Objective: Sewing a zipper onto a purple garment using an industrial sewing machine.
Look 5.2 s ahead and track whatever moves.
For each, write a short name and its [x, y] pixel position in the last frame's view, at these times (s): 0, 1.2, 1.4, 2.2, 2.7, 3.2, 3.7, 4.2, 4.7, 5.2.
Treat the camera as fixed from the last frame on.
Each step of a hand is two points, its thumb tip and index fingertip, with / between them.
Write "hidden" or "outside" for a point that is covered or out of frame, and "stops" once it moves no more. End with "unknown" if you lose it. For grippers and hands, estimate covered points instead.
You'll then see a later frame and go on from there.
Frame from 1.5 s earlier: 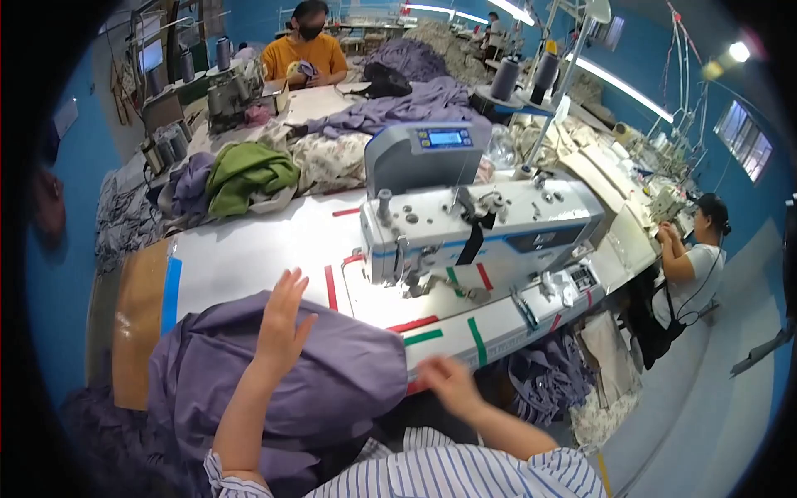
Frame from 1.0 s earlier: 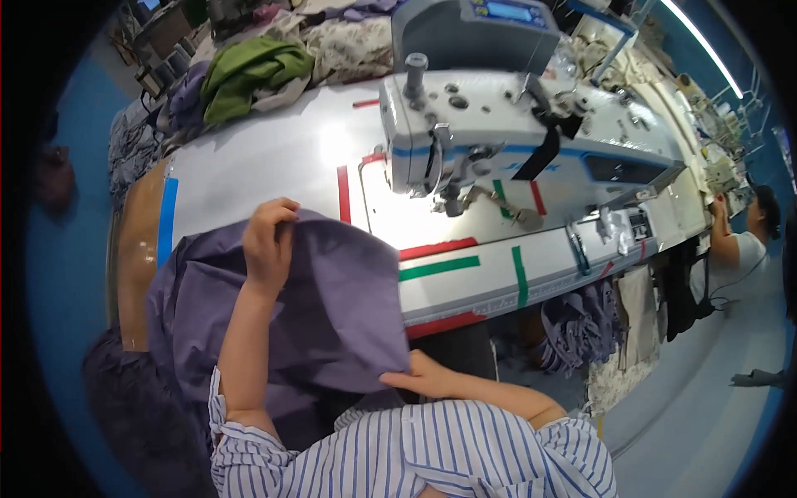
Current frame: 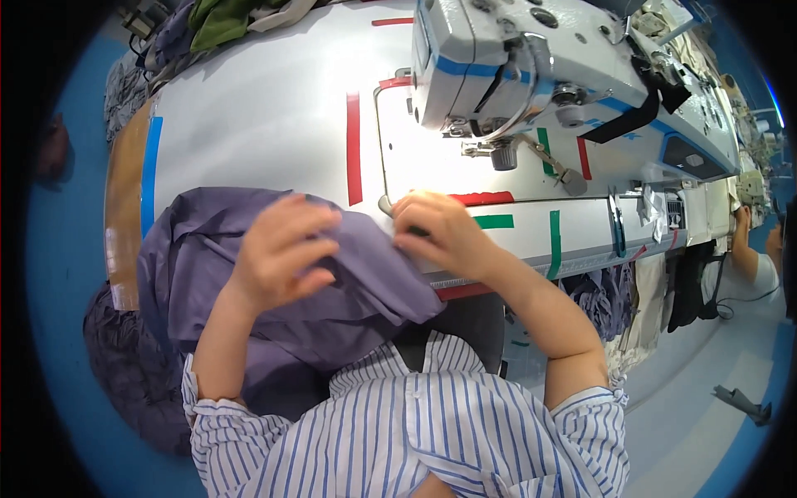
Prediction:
large purple fabric garment: [286, 311] [317, 268] [314, 249] [313, 242] [314, 242] [305, 241] [301, 236] [300, 226] [295, 253] [292, 251]
left hand: [332, 262]/[334, 243] [257, 199]/[260, 177] [368, 237]/[347, 168] [454, 296]/[458, 262] [430, 278]/[422, 270] [413, 280]/[406, 275] [409, 277]/[395, 285] [400, 270]/[443, 198] [433, 280]/[430, 197] [446, 261]/[436, 178]
right hand: [402, 241]/[404, 234] [448, 212]/[445, 200] [448, 193]/[447, 173] [461, 202]/[455, 197] [474, 209]/[478, 197] [470, 188]/[473, 176] [466, 188]/[476, 175] [471, 181]/[473, 172] [463, 191]/[452, 177] [475, 175]/[468, 165]

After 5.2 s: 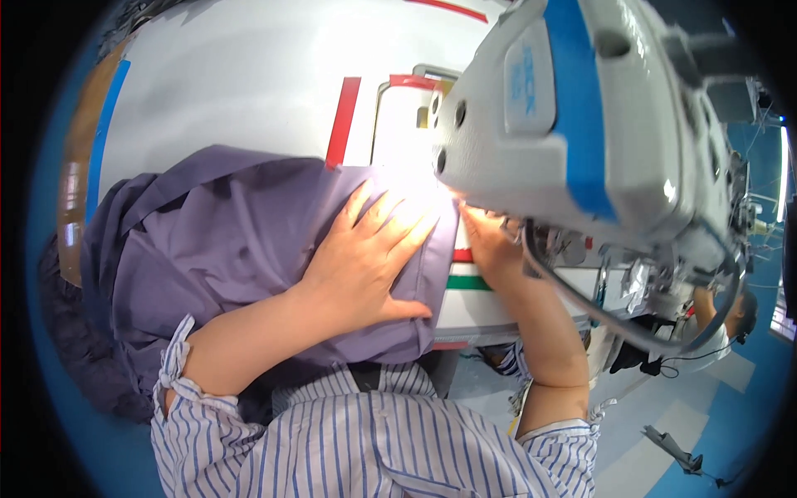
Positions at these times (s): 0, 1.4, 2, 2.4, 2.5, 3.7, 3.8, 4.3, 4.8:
large purple fabric garment: [243, 255] [271, 273] [266, 251] stops
purple zipper: hidden hidden [552, 390] [462, 347] [483, 328] [418, 355] [423, 359] [429, 416] [438, 372]
left hand: [418, 309]/[428, 214] [374, 233]/[411, 187] [424, 383]/[455, 371] [491, 343]/[489, 350] [489, 343]/[485, 351] [354, 383]/[368, 381] [355, 383]/[374, 374] [317, 468]/[339, 452] [333, 432]/[346, 416]
right hand: [470, 210]/[465, 197] [521, 307]/[536, 305] [552, 390]/[545, 397] [520, 318]/[496, 313] [529, 290]/[509, 285] [521, 345]/[520, 334] [527, 343]/[528, 332] [522, 355]/[525, 350] [544, 303]/[549, 281]

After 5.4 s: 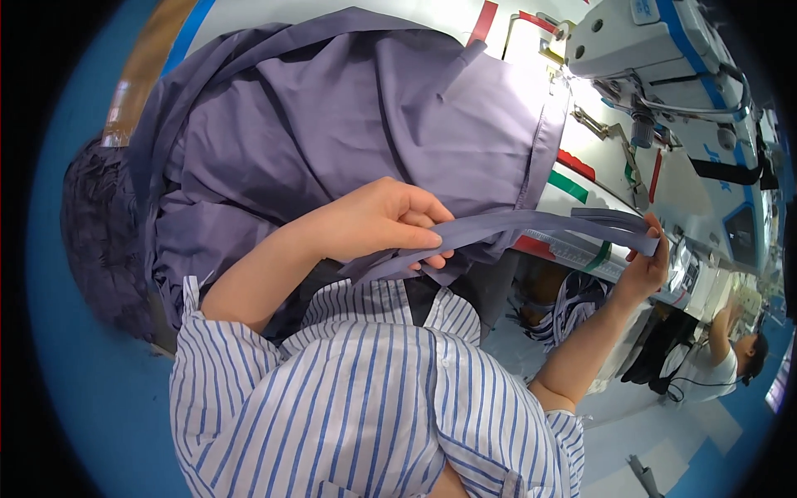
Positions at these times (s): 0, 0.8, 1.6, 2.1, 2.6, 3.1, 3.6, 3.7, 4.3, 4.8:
purple zipper: [504, 222] [507, 207] [520, 202] [523, 192] [526, 186] [526, 186] [521, 191] [522, 189] [524, 183] [527, 182]
left hand: [432, 242]/[446, 230] [523, 187]/[528, 209] [503, 161]/[529, 128] [498, 171]/[525, 136] [505, 154]/[531, 130] [505, 155]/[532, 128] [497, 157]/[531, 119] [499, 156]/[533, 117] [502, 150]/[535, 107] [530, 140]/[546, 99]
right hand: [650, 229]/[647, 217] [510, 260]/[517, 236] [556, 169]/[551, 143] [544, 154]/[544, 129] [549, 151]/[544, 126] [547, 151]/[542, 125] [538, 157]/[531, 129] [542, 153]/[532, 125] [539, 146]/[537, 114] [521, 180]/[521, 152]

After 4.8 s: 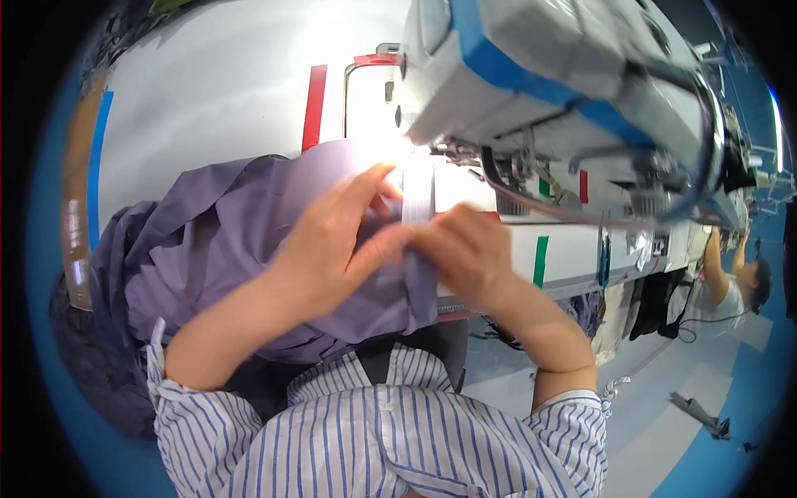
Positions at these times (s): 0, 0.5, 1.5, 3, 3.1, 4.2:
large purple fabric garment: [249, 255] [255, 256] [256, 273] [257, 248] [256, 247] [257, 228]
purple zipper: [420, 261] [342, 282] [328, 270] [420, 282] [419, 280] [422, 258]
left hand: [398, 230]/[402, 172] [341, 312]/[341, 264] [401, 376]/[380, 379] [391, 251]/[413, 205] [392, 250]/[413, 204] [389, 248]/[415, 198]
right hand: [417, 254]/[399, 237] [374, 334]/[383, 300] [427, 343]/[413, 331] [415, 337]/[411, 338] [415, 336]/[411, 338] [418, 324]/[424, 322]

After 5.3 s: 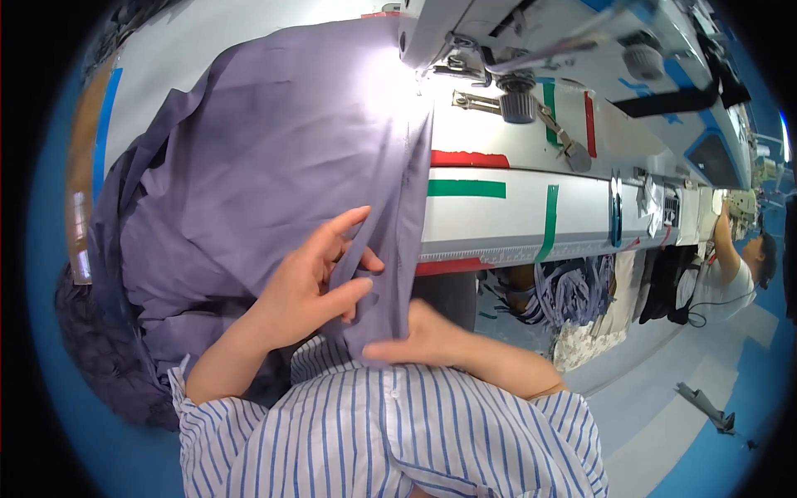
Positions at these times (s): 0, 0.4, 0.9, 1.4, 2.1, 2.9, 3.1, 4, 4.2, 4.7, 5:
large purple fabric garment: [255, 199] [262, 220] [258, 222] [255, 204] [257, 201] [270, 186] [277, 175] [279, 160] [279, 159] [278, 141] [271, 141]
purple zipper: [367, 224] [315, 171] [330, 207] [350, 196] [403, 215] [429, 189] [429, 179] [429, 171] [430, 170] [429, 148] [429, 142]
left hand: [362, 298]/[360, 221] [294, 231]/[296, 182] [409, 331]/[389, 333] [316, 266]/[322, 222] [375, 318]/[366, 306] [378, 54]/[383, 38] [388, 35]/[385, 17] [397, 20]/[380, 19] [397, 18]/[379, 16] [392, 0]/[374, 1] [391, 0]/outside
right hand: [364, 355]/[348, 298] [393, 362]/[417, 360] [431, 340]/[429, 327] [421, 306]/[409, 298] [419, 306]/[409, 298] [431, 303]/[434, 301] [434, 298]/[437, 297] [432, 285]/[431, 279] [432, 282]/[432, 276] [431, 259]/[431, 250] [438, 235]/[434, 232]

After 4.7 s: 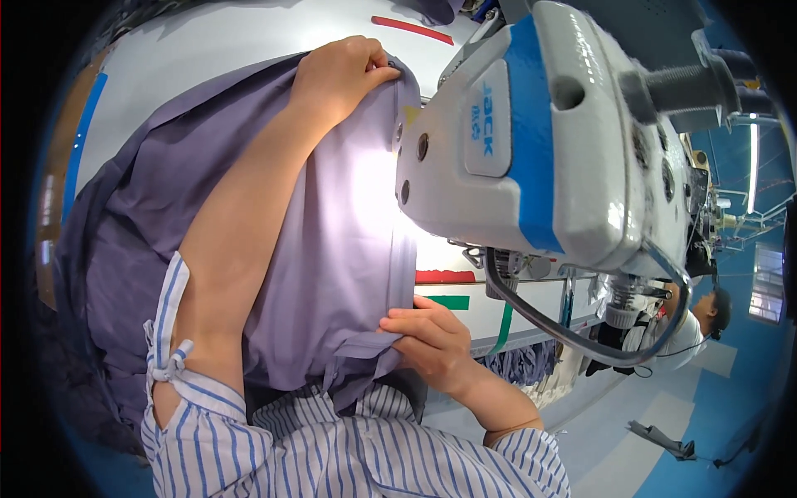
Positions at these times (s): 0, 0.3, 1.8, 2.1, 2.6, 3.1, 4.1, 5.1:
large purple fabric garment: [255, 224] [249, 221] [248, 330] [248, 330] [248, 330] [239, 285] [247, 293] [232, 267]
purple zipper: [402, 249] [403, 243] [358, 361] [367, 357] [365, 381] [350, 332] [350, 332] [397, 336]
left hand: [390, 73]/[371, 70] [388, 73]/[375, 54] [294, 427]/[313, 410] [298, 420]/[315, 406] [309, 431]/[322, 412] [345, 416]/[341, 392] [301, 359]/[280, 335] [368, 272]/[364, 255]
right hand: [395, 350]/[396, 343] [404, 331]/[400, 330] [322, 425]/[325, 420] [320, 399]/[319, 391] [345, 390]/[351, 387] [362, 367]/[363, 359] [376, 382]/[366, 375] [383, 388]/[377, 385]

